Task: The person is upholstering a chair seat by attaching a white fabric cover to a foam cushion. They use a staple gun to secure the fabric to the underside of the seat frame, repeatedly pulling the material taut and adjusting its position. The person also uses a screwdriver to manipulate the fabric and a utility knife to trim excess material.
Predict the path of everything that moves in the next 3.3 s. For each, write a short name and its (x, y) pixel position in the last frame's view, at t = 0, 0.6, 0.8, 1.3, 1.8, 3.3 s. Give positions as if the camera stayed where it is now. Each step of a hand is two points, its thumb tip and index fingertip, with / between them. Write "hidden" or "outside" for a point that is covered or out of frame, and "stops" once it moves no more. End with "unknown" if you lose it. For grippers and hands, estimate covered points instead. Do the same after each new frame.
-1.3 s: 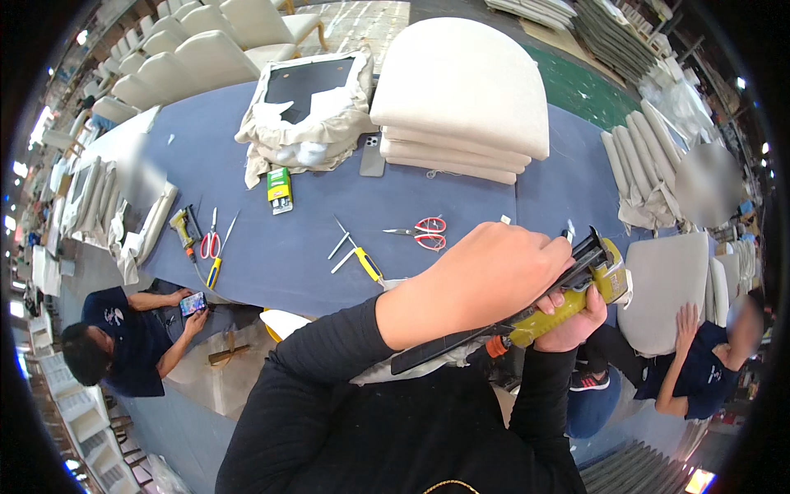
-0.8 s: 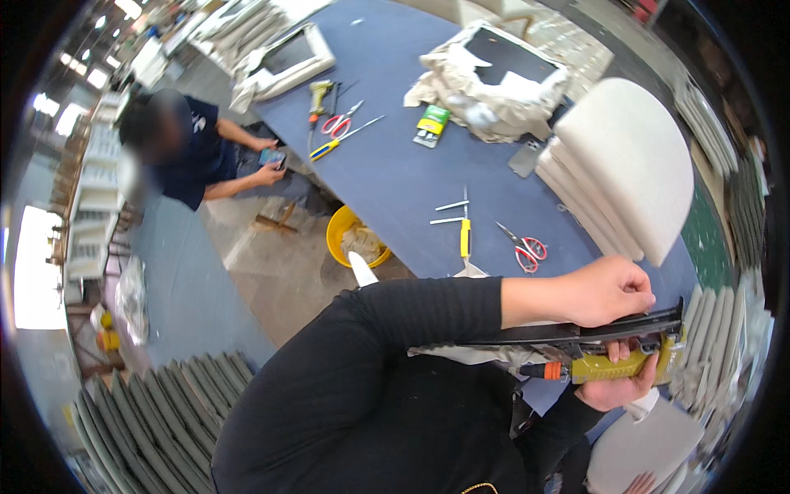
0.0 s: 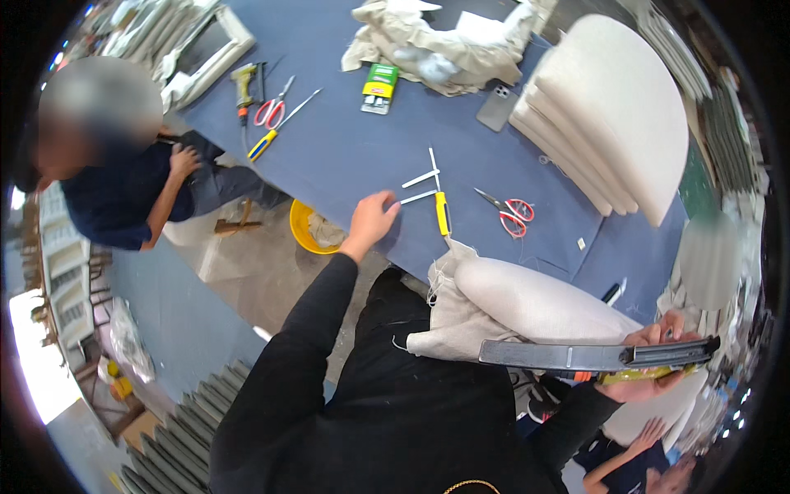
yellow-green pneumatic staple gun: (642, 362) (637, 369) (641, 373) (638, 374) (611, 411) (640, 338)
silver strip of staples: (420, 178) (656, 353) (677, 370) hidden hidden hidden
left hand: (393, 206)/(387, 196) (622, 340)/(634, 324) (651, 372)/(659, 361) (521, 223)/(510, 218) (431, 209)/(422, 202) (599, 295)/(593, 293)
right hand: (678, 373)/(694, 331) (659, 383)/(678, 338) (656, 386)/(675, 338) (663, 389)/(682, 351) (643, 425)/(674, 391) (658, 347)/(665, 327)

